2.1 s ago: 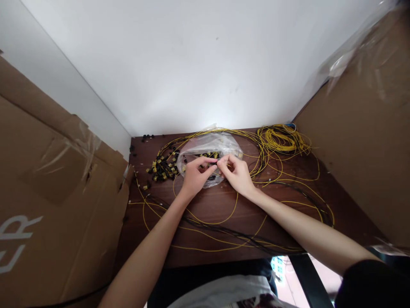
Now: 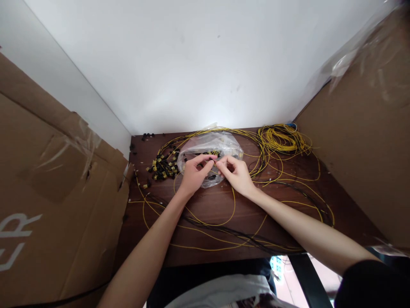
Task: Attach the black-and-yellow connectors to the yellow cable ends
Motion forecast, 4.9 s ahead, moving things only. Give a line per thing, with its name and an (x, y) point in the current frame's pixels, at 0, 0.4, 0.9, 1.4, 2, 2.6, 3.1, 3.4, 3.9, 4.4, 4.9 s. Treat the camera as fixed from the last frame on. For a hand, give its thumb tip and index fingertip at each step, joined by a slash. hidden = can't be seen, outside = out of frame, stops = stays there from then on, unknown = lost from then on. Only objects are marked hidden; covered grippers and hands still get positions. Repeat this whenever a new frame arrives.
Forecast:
yellow cable: (234, 205) (234, 206) (236, 205) (231, 203) (220, 200) (217, 197) (217, 197) (216, 197) (214, 197) stops
left hand: (214, 162)/(217, 158) (215, 164)/(220, 163) (217, 166)/(222, 168) (217, 166)/(221, 168) (217, 166)/(220, 161) (216, 165)/(218, 158) (216, 165)/(218, 160) stops
right hand: (218, 163)/(218, 169) (219, 161)/(217, 159) (219, 161)/(220, 163) (219, 161)/(218, 161) (223, 156)/(222, 155) (225, 155)/(225, 157) (221, 158)/(221, 156) (222, 157)/(221, 157) (223, 157)/(223, 155) (224, 156)/(226, 155) (222, 158)/(221, 157)

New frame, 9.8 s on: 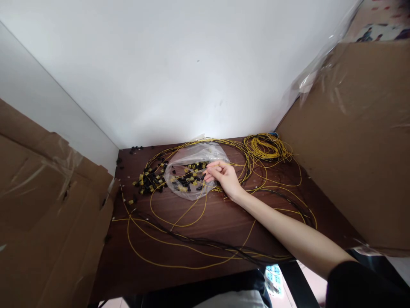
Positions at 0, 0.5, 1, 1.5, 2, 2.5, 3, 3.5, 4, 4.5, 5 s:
yellow cable: (206, 204) (206, 203) (205, 203) (203, 203) (198, 203) (196, 202) (195, 201) (193, 201) (190, 201) stops
black-and-yellow connector: hidden hidden (200, 165) (205, 171) stops

